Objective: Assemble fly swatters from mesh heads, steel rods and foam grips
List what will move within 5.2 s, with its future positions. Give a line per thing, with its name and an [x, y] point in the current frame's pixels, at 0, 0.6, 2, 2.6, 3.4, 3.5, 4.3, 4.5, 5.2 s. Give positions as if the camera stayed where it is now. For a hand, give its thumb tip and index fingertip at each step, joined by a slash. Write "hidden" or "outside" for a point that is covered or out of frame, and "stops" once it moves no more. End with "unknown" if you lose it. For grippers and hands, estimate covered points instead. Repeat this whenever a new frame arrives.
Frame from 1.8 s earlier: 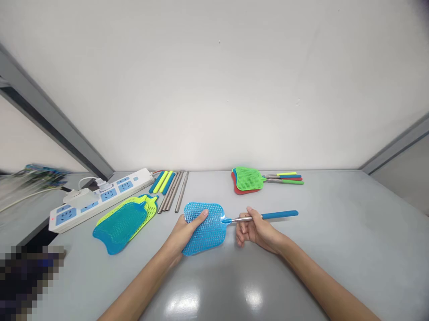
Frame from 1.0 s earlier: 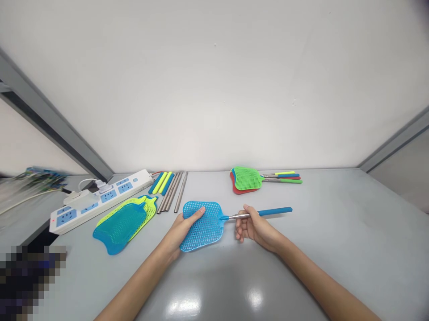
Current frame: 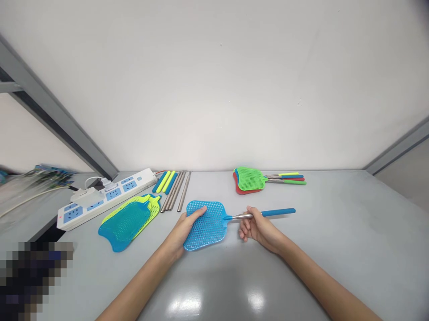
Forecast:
blue fly swatter with blue grip: [223, 219] [221, 220] [226, 218] [226, 215] [224, 204] stops
right hand: [249, 205]/[250, 226] [247, 209]/[255, 227] [249, 206]/[259, 224] [251, 204]/[257, 222] [251, 203]/[244, 208] [252, 203]/[243, 200] stops

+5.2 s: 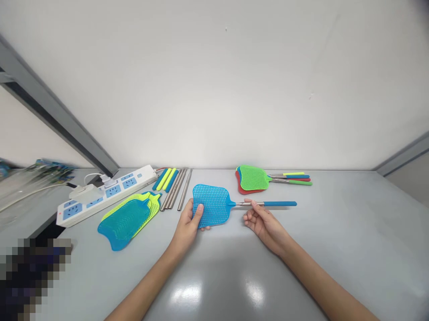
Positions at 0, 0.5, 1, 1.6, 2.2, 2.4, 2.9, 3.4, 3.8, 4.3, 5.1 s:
blue fly swatter with blue grip: [227, 204] [230, 204] [235, 202] [268, 184] [265, 179] [267, 179] [265, 177] [265, 180] [267, 180] [272, 179] [269, 181]
left hand: [207, 205]/[207, 204] [209, 207]/[210, 208] [208, 205]/[211, 213] [209, 208]/[213, 216] stops
right hand: [255, 203]/[246, 199] [258, 202]/[251, 199] [259, 200]/[254, 201] [285, 187]/[284, 187] [283, 180]/[281, 181] [284, 177]/[284, 179] [279, 175]/[284, 180] [281, 175]/[283, 179] [284, 174]/[284, 177] [286, 173]/[290, 175] [279, 175]/[280, 173]

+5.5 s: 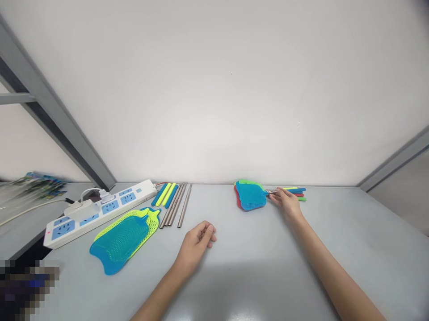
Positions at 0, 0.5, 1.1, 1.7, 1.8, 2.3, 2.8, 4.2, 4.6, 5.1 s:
blue mesh swatter head: [121, 242] [121, 242] [121, 242] [116, 242] [115, 243] [141, 241] [161, 257] [169, 255] stops
steel rod: [185, 206] [185, 206] [185, 206] [185, 206] [185, 206] [185, 206] [185, 206] [227, 220] [230, 224] [222, 226]
left hand: [213, 227]/[216, 235] [213, 227]/[216, 235] [196, 218]/[198, 214] [151, 219]/[159, 213] [149, 221]/[158, 213] [181, 217]/[186, 215] [196, 223]/[203, 223] [235, 262]/[245, 250] [225, 246]/[234, 242] [225, 247]/[232, 236]
right hand: [277, 190]/[277, 188] [264, 190]/[259, 190] [237, 214]/[229, 216] [237, 213]/[230, 216] [237, 212]/[230, 216] [237, 212]/[230, 215] [238, 212]/[231, 215] [239, 211]/[232, 213] [236, 216]/[232, 215] [234, 217]/[227, 218]

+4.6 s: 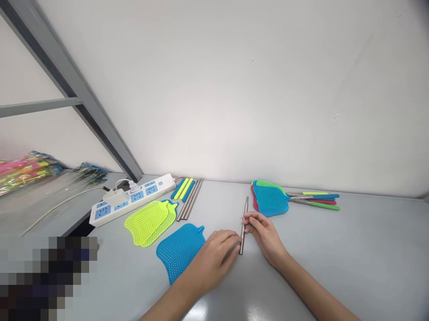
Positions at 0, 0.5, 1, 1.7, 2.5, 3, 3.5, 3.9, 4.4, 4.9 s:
blue mesh swatter head: [180, 251] [180, 251] [180, 251] [180, 251] [180, 251] [180, 251] [180, 251] [180, 271] [198, 251] [204, 256]
steel rod: [244, 226] [236, 226] [232, 233] [230, 239] [232, 235] [237, 229] [252, 214] [251, 221] stops
left hand: [238, 248]/[248, 245] [238, 249]/[246, 238] [229, 241]/[241, 234] [232, 239]/[238, 242] [232, 239]/[246, 233] [231, 234]/[241, 227] [206, 219]/[204, 206] [201, 238]/[194, 233] [218, 231]/[217, 230] [226, 231]/[223, 235]
right hand: [251, 217]/[247, 216] [249, 218]/[241, 218] [250, 218]/[242, 219] [252, 216]/[245, 217] [242, 237]/[233, 245] [250, 220]/[236, 224] [256, 214]/[253, 210] [256, 214]/[253, 220] [260, 212]/[256, 217] [260, 212]/[258, 219]

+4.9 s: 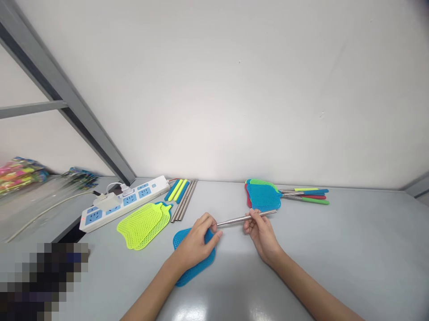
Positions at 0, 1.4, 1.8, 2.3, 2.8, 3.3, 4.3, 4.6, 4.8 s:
blue mesh swatter head: [194, 253] [195, 255] [196, 256] [196, 260] [195, 261] [200, 253] [227, 245] [225, 242] [222, 239]
steel rod: [247, 218] [249, 222] [249, 223] [248, 223] [248, 222] [249, 222] [267, 214] stops
left hand: [220, 231]/[217, 235] [213, 220]/[213, 233] [213, 220]/[214, 231] [215, 223]/[214, 234] [222, 229]/[221, 234] [224, 226]/[223, 228] [243, 204]/[241, 208] [245, 208]/[243, 212] [244, 207]/[243, 212]
right hand: [253, 210]/[251, 217] [252, 213]/[252, 223] [251, 215]/[252, 224] [250, 215]/[251, 223] [250, 215]/[247, 223] [249, 214]/[244, 222] [270, 206]/[259, 214] stops

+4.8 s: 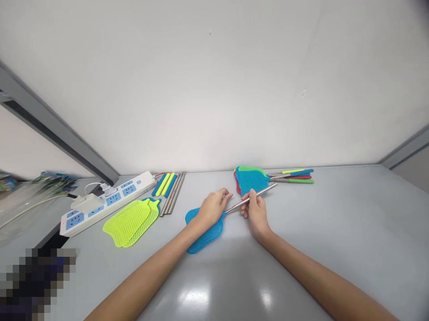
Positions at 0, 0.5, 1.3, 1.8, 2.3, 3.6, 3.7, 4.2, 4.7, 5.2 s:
blue mesh swatter head: [204, 228] [199, 226] [199, 222] [201, 221] [197, 200] [215, 199] [216, 200] [221, 205] [224, 206] [219, 203]
steel rod: [251, 198] [248, 201] [250, 212] [253, 206] [251, 204] [258, 202] [259, 204] [264, 207] stops
left hand: [231, 195]/[231, 200] [226, 195]/[226, 200] [228, 192]/[228, 199] [222, 188]/[222, 194] [199, 169]/[201, 174] [220, 184]/[229, 187] [221, 186]/[229, 189] [228, 192]/[232, 192] [230, 193]/[234, 194] [227, 190]/[233, 191]
right hand: [253, 190]/[244, 199] [246, 194]/[238, 202] [234, 201]/[232, 214] [239, 198]/[236, 208] [247, 193]/[234, 199] [255, 190]/[246, 199] [256, 192]/[248, 200] [260, 196]/[256, 206] [262, 196]/[258, 207] [264, 196]/[256, 209]

